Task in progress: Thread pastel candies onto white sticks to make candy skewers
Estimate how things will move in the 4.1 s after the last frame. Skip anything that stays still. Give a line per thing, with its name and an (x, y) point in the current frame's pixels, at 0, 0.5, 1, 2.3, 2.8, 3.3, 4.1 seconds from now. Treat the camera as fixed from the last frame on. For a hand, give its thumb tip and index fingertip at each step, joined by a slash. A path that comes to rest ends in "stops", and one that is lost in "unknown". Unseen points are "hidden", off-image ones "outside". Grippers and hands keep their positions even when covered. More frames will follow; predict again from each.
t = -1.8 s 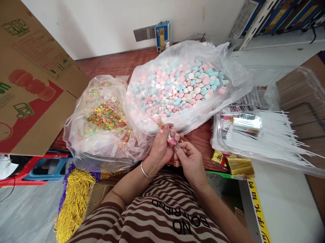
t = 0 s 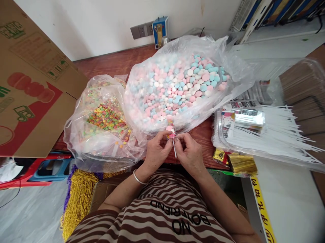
pastel candy skewer on a white stick: (172, 132) (179, 130) (181, 130) (198, 119) (178, 118) (168, 134) (146, 134)
clear printed candy wrapper: (171, 130) (181, 127) (183, 126) (199, 113) (175, 113) (166, 131) (143, 133)
gold twist tie: (173, 139) (172, 140) (175, 141) (188, 136) (179, 135) (183, 141) (183, 141)
left hand: (173, 140)/(173, 135) (173, 138)/(168, 138) (179, 141)/(173, 138) (194, 154)/(202, 137) (193, 120)/(189, 119) (168, 128)/(174, 124) (132, 105)/(137, 112)
right hand: (175, 139)/(175, 141) (175, 142)/(174, 145) (180, 141)/(179, 142) (199, 134)/(200, 136) (195, 136)/(191, 131) (176, 153)/(173, 157) (156, 150)/(156, 155)

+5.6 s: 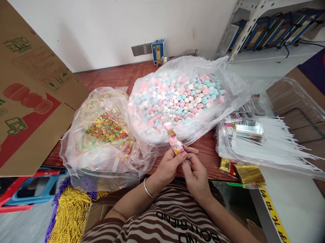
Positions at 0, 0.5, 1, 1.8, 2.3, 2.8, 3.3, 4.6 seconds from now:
pastel candy skewer on a white stick: (174, 141) (174, 141) (163, 151) (158, 143) (158, 146) (161, 149) (162, 150) (168, 150)
clear printed candy wrapper: (173, 139) (173, 139) (162, 149) (157, 142) (156, 144) (154, 145) (141, 139) (121, 156)
left hand: (187, 152)/(191, 152) (185, 151)/(186, 150) (148, 128)/(162, 129) (141, 128)/(154, 124) (142, 129)/(154, 126) (139, 129)/(144, 125) (124, 126)/(128, 121) (110, 131)/(113, 133)
right hand: (182, 159)/(179, 157) (182, 163)/(177, 155) (173, 167)/(171, 172) (168, 162)/(170, 172) (168, 160)/(168, 168) (175, 162)/(172, 166) (179, 163)/(177, 168) (183, 162)/(181, 167)

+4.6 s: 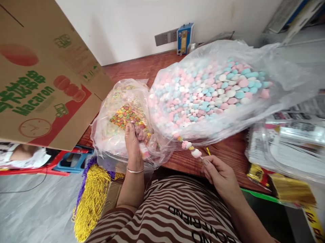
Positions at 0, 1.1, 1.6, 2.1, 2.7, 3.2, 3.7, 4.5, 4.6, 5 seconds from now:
pastel candy skewer on a white stick: (188, 146) (223, 141) (217, 141) (221, 141) (209, 143) (211, 141) (209, 142) (209, 140) (210, 141) (216, 140)
clear printed candy wrapper: (143, 145) (243, 152) stops
left hand: (134, 120)/(136, 122) (246, 167)/(239, 150) (236, 157)/(228, 157) (238, 188)/(242, 149) (222, 144)/(218, 132) (219, 148)/(222, 149) (218, 149)/(220, 141) (225, 153)/(221, 146) (226, 157)/(224, 144) (223, 156)/(224, 138)
right hand: (205, 160)/(201, 165) (238, 164)/(228, 168) (229, 165)/(216, 155) (233, 166)/(224, 172) (221, 167)/(212, 173) (220, 163)/(212, 169) (217, 165)/(210, 170) (219, 167)/(213, 171) (220, 166)/(214, 170) (226, 165)/(217, 169)

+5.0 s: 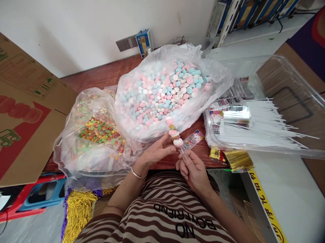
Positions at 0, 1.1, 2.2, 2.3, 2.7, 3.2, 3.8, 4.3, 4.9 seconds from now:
pastel candy skewer on a white stick: (175, 134) (168, 141) (224, 144) (226, 149) (228, 152) (230, 156) (209, 146) (200, 145) (189, 152)
clear printed candy wrapper: (192, 140) (192, 140) (192, 140) (194, 141) (195, 145) (198, 144) (184, 157) (177, 159) (175, 154)
left hand: (178, 148)/(180, 131) (157, 127)/(162, 123) (182, 146)/(184, 141) (188, 146)/(192, 144) (191, 139)/(191, 140) (195, 145)/(194, 145) (186, 161)/(183, 144) (180, 158)/(176, 161) (177, 145)/(178, 141)
right hand: (184, 155)/(180, 160) (180, 159)/(176, 163) (214, 160)/(213, 158) (223, 165)/(223, 164) unknown

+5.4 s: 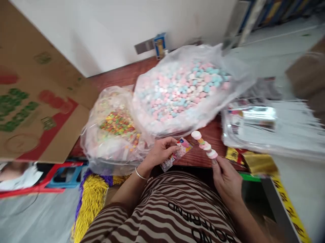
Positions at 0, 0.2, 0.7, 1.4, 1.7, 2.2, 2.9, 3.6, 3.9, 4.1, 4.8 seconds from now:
pastel candy skewer on a white stick: (205, 146) (176, 141) (161, 118) (167, 115) stops
clear printed candy wrapper: (176, 153) (132, 143) (124, 140) (126, 142) (126, 142) (126, 142) (123, 140) (194, 157) (205, 158) (207, 151) (206, 151)
left hand: (179, 147)/(176, 147) (132, 138)/(131, 139) (120, 137)/(111, 132) (156, 141)/(158, 141) (179, 139)/(183, 149) (191, 147)/(186, 155) (130, 139)/(121, 135) (194, 155)/(192, 161) (213, 150)/(203, 155) (210, 155)/(209, 146) (207, 147)/(207, 145)
right hand: (211, 161)/(208, 157) (184, 153)/(184, 156) (165, 126)/(164, 125) (192, 146)/(188, 149) (234, 163)/(225, 167) (195, 153)/(197, 164) (193, 154)/(194, 167) (198, 151)/(194, 158) (248, 168)/(246, 184) (291, 122)/(278, 115) (241, 107)/(235, 104)

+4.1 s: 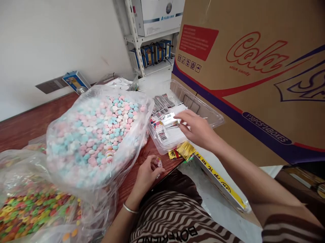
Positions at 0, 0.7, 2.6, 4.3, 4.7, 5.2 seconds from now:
clear printed candy wrapper: (158, 166) (156, 168) hidden (135, 69) (79, 44) hidden
clear printed candy wrapper: hidden (156, 119) (178, 145) hidden hidden (84, 175)
left hand: (161, 167)/(157, 160) (155, 163)/(155, 161) (154, 144)/(155, 134) unknown
right hand: (179, 126)/(173, 124) (161, 120)/(157, 118) (188, 147)/(186, 137) (135, 68)/(136, 68) (123, 59)/(125, 58) (106, 122)/(117, 127)

